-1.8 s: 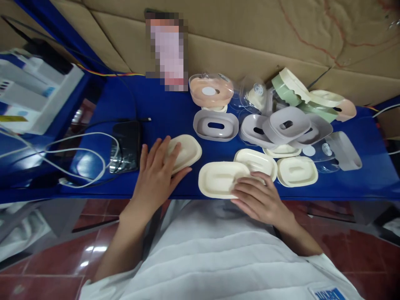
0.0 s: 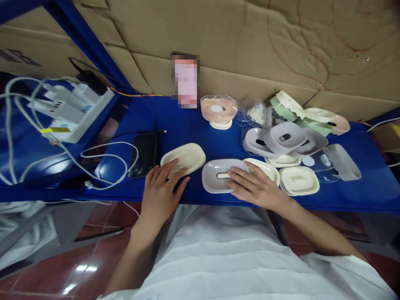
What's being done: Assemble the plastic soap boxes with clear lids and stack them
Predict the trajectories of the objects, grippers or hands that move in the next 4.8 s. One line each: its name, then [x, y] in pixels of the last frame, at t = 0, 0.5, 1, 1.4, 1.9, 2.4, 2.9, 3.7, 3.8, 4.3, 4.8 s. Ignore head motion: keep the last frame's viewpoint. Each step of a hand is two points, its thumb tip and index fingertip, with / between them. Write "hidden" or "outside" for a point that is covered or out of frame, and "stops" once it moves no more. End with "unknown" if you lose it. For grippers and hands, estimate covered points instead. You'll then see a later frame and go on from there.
cream soap box base: [183, 159] [188, 145] [188, 145] [188, 145] [188, 145] [188, 145] [188, 145] [188, 145] [188, 145] [210, 159] [213, 164]
grey slotted soap tray: [223, 176] [216, 172] [215, 174] [213, 175] [211, 177] [215, 177] [215, 178] [210, 179] [195, 174] [182, 131] [182, 128]
clear lid with sticker: [253, 111] [253, 111] [251, 110] [254, 111] [211, 173] [215, 174] [214, 176] [210, 176] [194, 171] [182, 126] [181, 124]
left hand: [185, 179]/[187, 170] [208, 190]/[216, 178] [207, 190]/[214, 184] [204, 191]/[211, 185] [207, 192]/[199, 161] [207, 193]/[212, 171] [208, 193]/[212, 174] [203, 195]/[205, 174] [190, 189]/[187, 168] [181, 143]/[174, 120] [209, 180]/[211, 170]
right hand: [235, 190]/[227, 184] [225, 190]/[216, 180] [235, 112]/[253, 105] [270, 119]/[269, 106] [230, 186]/[215, 185] [225, 196]/[215, 186] [230, 196]/[218, 190] [231, 189]/[224, 166] [231, 170]/[220, 151] [221, 181]/[214, 169] [223, 115]/[223, 114]

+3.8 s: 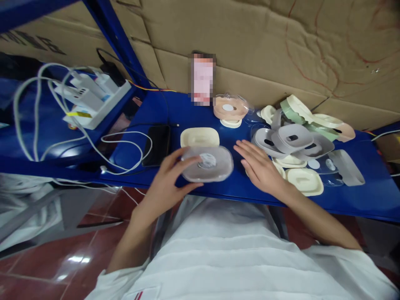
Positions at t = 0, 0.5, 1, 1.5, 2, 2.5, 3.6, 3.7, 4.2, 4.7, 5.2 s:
cream soap box base: [200, 137] [220, 153] [223, 158] [225, 159] [225, 162] [227, 170] hidden hidden hidden hidden hidden
grey slotted soap tray: [207, 165] [194, 125] [194, 119] stops
peach slotted soap tray: [231, 108] [231, 108] [231, 108] [231, 108] [235, 112] [228, 158] [221, 158] stops
clear lid with sticker: [207, 162] [194, 120] [194, 115] stops
clear lid with sticker: [230, 106] [230, 106] [229, 105] [239, 93] stops
clear lid with sticker: hidden hidden hidden hidden hidden [254, 115] [235, 139] [230, 149] [220, 154] stops
left hand: [201, 179]/[200, 159] [192, 137]/[188, 114] [218, 173]/[220, 164] [217, 174]/[221, 167] [216, 174]/[221, 159] [216, 173]/[223, 157] [216, 173]/[209, 144] [216, 173]/[210, 143] [215, 171]/[212, 153] [214, 172]/[209, 158] [213, 174]/[207, 161]
right hand: [241, 164]/[232, 145] [229, 175]/[223, 163] [235, 112]/[234, 112] [250, 107]/[250, 100] [253, 114]/[252, 121] [240, 136]/[235, 144] [257, 132]/[250, 136] [260, 138]/[250, 143] [229, 172]/[221, 152] [233, 170]/[216, 163] [227, 175]/[216, 159]

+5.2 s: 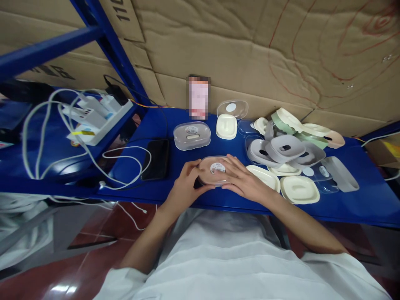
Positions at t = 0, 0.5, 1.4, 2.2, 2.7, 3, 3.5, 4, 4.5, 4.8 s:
cream soap box base: [264, 178] [260, 176] [238, 169] [236, 161] [238, 170] [231, 165] [234, 168] hidden hidden hidden
grey slotted soap tray: [262, 152] [262, 152] [262, 152] [262, 144] [263, 148] [247, 169] [237, 166] [231, 167] [232, 168] [234, 169]
peach slotted soap tray: [216, 170] [205, 166] [192, 148] stops
clear lid with sticker: [217, 167] [205, 162] [196, 141] stops
clear lid with sticker: hidden hidden hidden [260, 144] [260, 144] [260, 144] [260, 144] [260, 144] [259, 141] [244, 158]
left hand: [211, 186]/[205, 173] [200, 179]/[192, 169] [224, 185]/[225, 173] [222, 178]/[220, 172] [222, 191]/[216, 179] [220, 183]/[215, 176] [220, 179]/[218, 173] [219, 179]/[220, 175] [221, 179]/[218, 175] [220, 179]/[228, 170]
right hand: [225, 186]/[213, 171] [245, 182]/[240, 168] [254, 162]/[250, 153] [262, 153]/[258, 147] [263, 162]/[261, 151] [238, 184]/[237, 175] [232, 181]/[228, 168] [231, 181]/[222, 172] [259, 153]/[256, 150] [260, 152]/[255, 144]

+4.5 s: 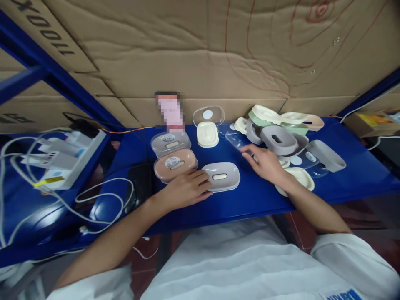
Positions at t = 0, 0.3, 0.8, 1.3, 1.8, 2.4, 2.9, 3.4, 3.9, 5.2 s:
cream soap box base: [298, 180] [298, 180] [298, 180] [298, 180] [298, 180] [292, 181] [233, 179] [222, 189] hidden hidden
grey slotted soap tray: [220, 177] [222, 178] [219, 175] [218, 173] [166, 135] stops
grey slotted soap tray: [277, 138] [277, 138] [277, 138] [277, 138] [277, 138] [277, 138] [279, 138] [223, 174] [224, 177] [223, 180]
clear lid with sticker: [209, 116] [209, 116] [209, 116] [209, 116] [209, 116] [209, 116] [209, 116] [209, 116] [209, 116] [225, 172]
clear lid with sticker: [239, 144] [227, 166] [219, 171] [218, 170] [165, 131] stops
left hand: [211, 191]/[208, 187] [211, 191]/[216, 180] [211, 189]/[210, 180] [213, 186]/[217, 176] [164, 147]/[158, 134] [190, 166]/[194, 161] [222, 211]/[232, 195] [211, 186]/[224, 178] [215, 188]/[217, 185] [215, 189]/[220, 180]
right hand: [244, 155]/[241, 152] [243, 155]/[237, 147] [229, 188]/[215, 172] [230, 187]/[220, 164] [233, 179]/[223, 158] [297, 185]/[294, 181] [260, 163]/[257, 146] [233, 193]/[221, 182] [229, 155]/[220, 144] [238, 179]/[232, 171]

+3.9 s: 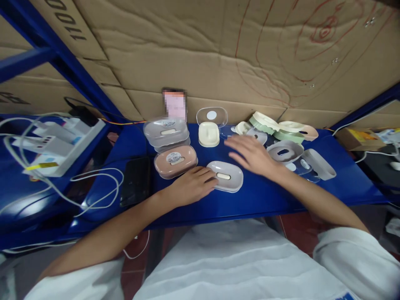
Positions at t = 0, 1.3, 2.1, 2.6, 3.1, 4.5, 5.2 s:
cream soap box base: [209, 134] [209, 134] [209, 134] [209, 134] [208, 133] [228, 186] [236, 188]
cream soap box base: [242, 128] [242, 128] [242, 128] [242, 128] [242, 128] [242, 128] [234, 147]
grey slotted soap tray: [224, 176] [223, 179] [227, 177] [179, 158] [176, 154] stops
grey slotted soap tray: [256, 136] [256, 136] [256, 136] [256, 136] [256, 136] [221, 168] [222, 176]
clear lid with sticker: [212, 117] [225, 172] [226, 174] [179, 154] [176, 150] stops
left hand: [213, 187]/[216, 184] [213, 188]/[219, 179] [214, 187]/[220, 179] [212, 199]/[221, 203] [211, 189]/[219, 189] [214, 190]/[221, 178] [212, 188]/[223, 186]
right hand: [231, 155]/[222, 144] [236, 180]/[232, 171] [231, 195]/[226, 173] [191, 170]/[176, 152] [207, 151]/[201, 139] [232, 188]/[228, 176] [240, 161]/[238, 150]

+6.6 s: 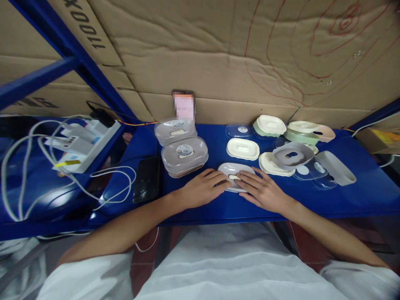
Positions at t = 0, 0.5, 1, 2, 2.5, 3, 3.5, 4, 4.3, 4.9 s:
grey slotted soap tray: [236, 177] [234, 171] [195, 118] [209, 127] [234, 181] [231, 180] [230, 182] [231, 181] [233, 184] [234, 183]
clear lid with sticker: [239, 132] [239, 132] [239, 132] [239, 132] [239, 132] [236, 133] [240, 150] [232, 177] [234, 178] [236, 178]
left hand: [223, 189]/[229, 185] [219, 185]/[232, 182] [220, 193]/[231, 197] [221, 189]/[230, 190] [225, 195]/[227, 187] [222, 194]/[225, 187] [224, 195]/[229, 184] [225, 195]/[228, 179] [226, 195]/[230, 180] [227, 194]/[231, 182]
right hand: [242, 194]/[234, 183] [251, 189]/[239, 179] [208, 134]/[201, 124] [224, 145]/[218, 133] [246, 149]/[237, 144] [238, 144]/[233, 127] [242, 163]/[237, 144] [232, 195]/[227, 176] [238, 197]/[230, 177] [240, 196]/[234, 178]

